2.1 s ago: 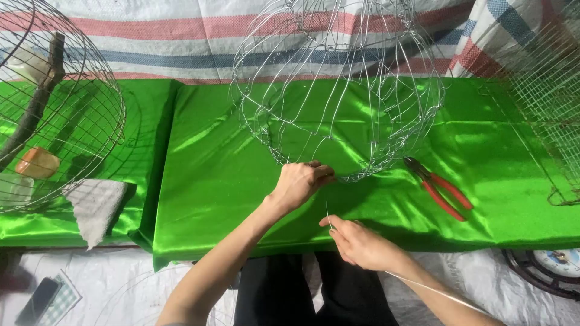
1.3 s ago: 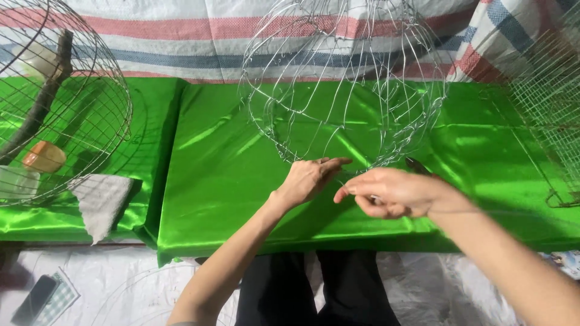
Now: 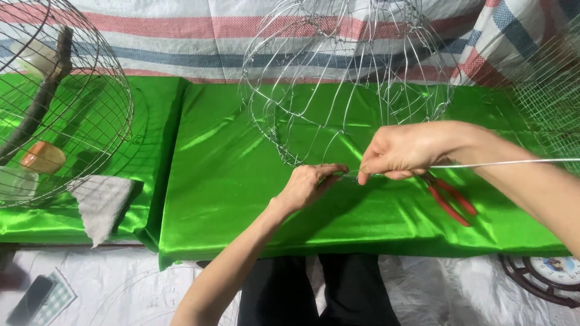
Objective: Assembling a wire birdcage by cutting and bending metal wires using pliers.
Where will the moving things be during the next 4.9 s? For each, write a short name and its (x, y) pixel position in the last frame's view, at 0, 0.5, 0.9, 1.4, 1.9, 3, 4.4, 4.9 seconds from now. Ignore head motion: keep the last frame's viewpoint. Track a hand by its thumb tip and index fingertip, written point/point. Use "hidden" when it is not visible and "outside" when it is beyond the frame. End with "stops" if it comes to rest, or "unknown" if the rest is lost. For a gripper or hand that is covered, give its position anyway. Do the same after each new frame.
silver wire birdcage frame: (347, 80) (347, 81) (345, 79) (348, 75) (347, 82) (348, 83) (339, 66) (336, 63)
long silver wire strand: (471, 165) (467, 142) (468, 116) (476, 113) (427, 88) (414, 63) (356, 39) (351, 24)
left hand: (336, 177)/(347, 170) (336, 179)/(344, 176) (341, 186)/(344, 179) (341, 186)/(345, 176) (341, 183)/(344, 176) (337, 186)/(337, 170) (335, 153)/(330, 146) (335, 151)/(331, 146)
right hand: (367, 171)/(366, 186) (377, 153)/(379, 169) (369, 144)/(361, 138) (391, 159)/(372, 142) (367, 137)/(354, 138) (368, 127)/(354, 134) (349, 58)/(338, 72) (347, 49)/(337, 62)

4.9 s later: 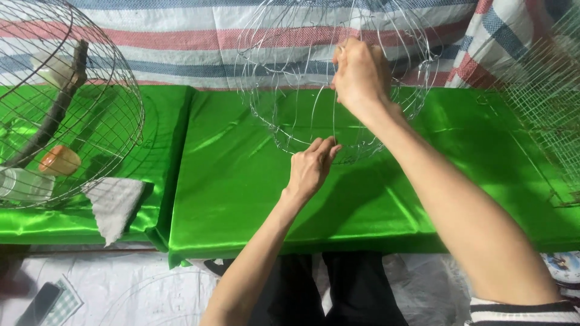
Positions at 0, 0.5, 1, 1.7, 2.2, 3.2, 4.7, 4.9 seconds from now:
silver wire birdcage frame: (337, 65) (337, 70) (339, 74) (341, 76) (339, 75) (344, 72) (348, 85) (352, 83)
long silver wire strand: (350, 29) (356, 39) (354, 50) (352, 51) (355, 46) (368, 36) (379, 61) (388, 61)
left hand: (338, 148)/(334, 143) (338, 154)/(332, 154) (336, 161)/(333, 139) (335, 169)/(342, 143) (316, 182)/(312, 177) (327, 165)/(333, 164) (313, 183)/(309, 182) (316, 171)/(314, 160)
right hand: (347, 52)/(338, 64) (347, 59)/(341, 76) (348, 79)/(338, 97) (346, 98)/(338, 112) (351, 75)/(342, 92) (360, 50)/(356, 71) (355, 100)/(343, 113) (357, 106)/(346, 119)

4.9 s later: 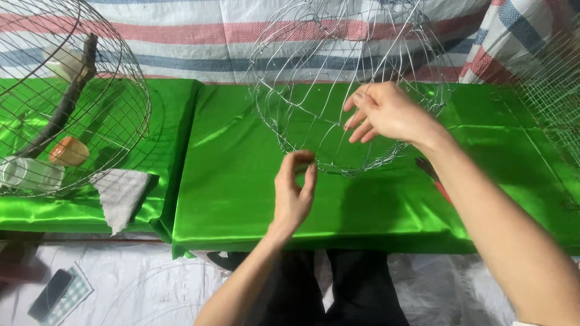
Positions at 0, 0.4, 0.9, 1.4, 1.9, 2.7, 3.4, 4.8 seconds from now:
silver wire birdcage frame: (351, 77) (350, 80) (350, 77) (349, 79) (349, 81) (348, 80) (345, 66) (350, 65)
long silver wire strand: (388, 54) (380, 53) (378, 51) (378, 54) (376, 56) (372, 55) (346, 31) (350, 35)
red-handled pliers: (436, 181) (436, 181) (436, 181) (436, 181) (436, 181) (436, 181) (436, 181) (454, 188)
left hand: (315, 166)/(313, 155) (334, 126)/(327, 94) (320, 120)/(327, 111) (334, 128)/(332, 121) (333, 126)/(344, 116) (342, 118)/(340, 127) (347, 87)/(342, 94) (347, 77)/(344, 95)
right hand: (356, 100)/(345, 114) (356, 98)/(349, 105) (357, 96)/(348, 104) (357, 97)/(348, 106) (355, 95)/(347, 105) (376, 146)/(366, 142) (325, 184)/(320, 180) (442, 201)/(458, 205)

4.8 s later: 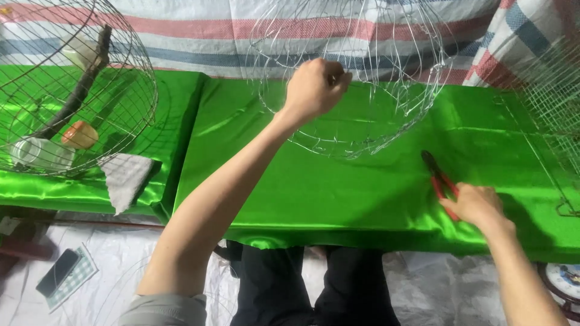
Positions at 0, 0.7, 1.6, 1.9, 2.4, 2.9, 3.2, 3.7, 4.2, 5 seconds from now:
silver wire birdcage frame: (350, 62) (347, 64) (353, 66) (351, 71) (354, 75) (356, 75) (358, 73) (355, 59) (356, 41) (357, 33)
long silver wire strand: (350, 33) (352, 36) (367, 45) (365, 51) (382, 56) (384, 56) (370, 52) (358, 27) outside outside
red-handled pliers: (440, 183) (437, 186) (347, 173) (344, 169) (349, 172) (350, 174) (357, 171) (367, 184) (365, 168) (368, 151)
left hand: (346, 73)/(342, 91) (348, 69)/(343, 86) (354, 94)/(353, 103) (356, 104)/(356, 111) (358, 115)/(360, 121) (359, 116)/(361, 123) (361, 107)/(363, 115) (358, 57)/(352, 75) (360, 27)/(355, 49) (361, 11)/(356, 30)
right hand: (438, 201)/(455, 205) (444, 210)/(453, 204) (344, 191)/(348, 192) (342, 186)/(345, 174) (347, 192)/(347, 182) (348, 194)/(351, 184) (354, 186)/(354, 175) (370, 209)/(364, 200) (365, 190)/(360, 186) (360, 182)/(366, 155)

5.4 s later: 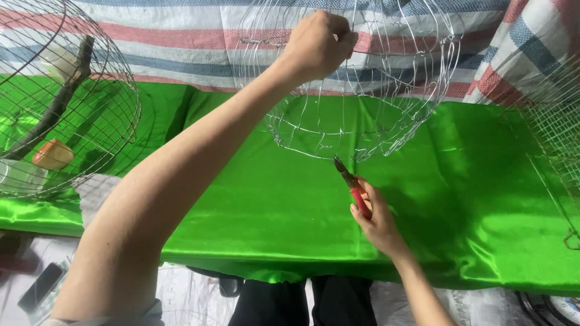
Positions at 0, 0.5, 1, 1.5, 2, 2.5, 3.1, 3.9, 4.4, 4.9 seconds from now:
left hand: (352, 33)/(346, 54) (350, 33)/(345, 55) (350, 35)/(343, 56) (349, 37)/(342, 57) (346, 38)/(340, 58) (346, 39)/(340, 58) (345, 37)/(340, 58) (344, 36)/(340, 57) (346, 38)/(343, 59) (339, 47)/(339, 66)
right hand: (351, 208)/(354, 182) (351, 204)/(356, 178) (354, 203)/(356, 184) (355, 203)/(357, 182) (351, 199)/(354, 197) (351, 200)/(350, 198) (351, 200)/(352, 199) (354, 202)/(353, 183) (360, 206)/(355, 190) (358, 201)/(357, 188)

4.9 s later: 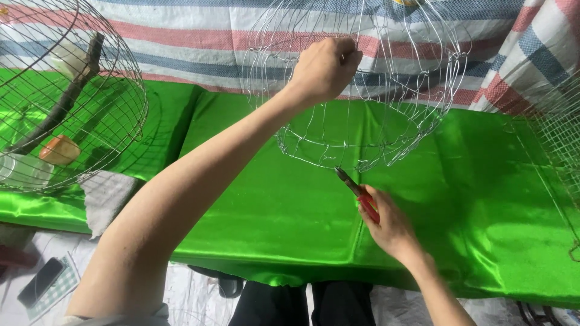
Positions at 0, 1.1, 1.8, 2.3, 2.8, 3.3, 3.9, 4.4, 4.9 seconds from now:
silver wire birdcage frame: (356, 69) (354, 72) (354, 72) (353, 74) (352, 75) (353, 75) (354, 78) stops
long silver wire strand: (360, 22) (360, 27) (359, 27) (357, 29) (356, 31) (357, 32) (361, 35) (355, 33) (354, 37)
left hand: (349, 53)/(348, 71) (350, 58)/(346, 77) (350, 57)/(346, 76) (349, 62)/(344, 82) (346, 62)/(343, 82) (348, 64)/(345, 83) (351, 68)/(348, 88) (345, 65)/(342, 84) (343, 69)/(337, 87)

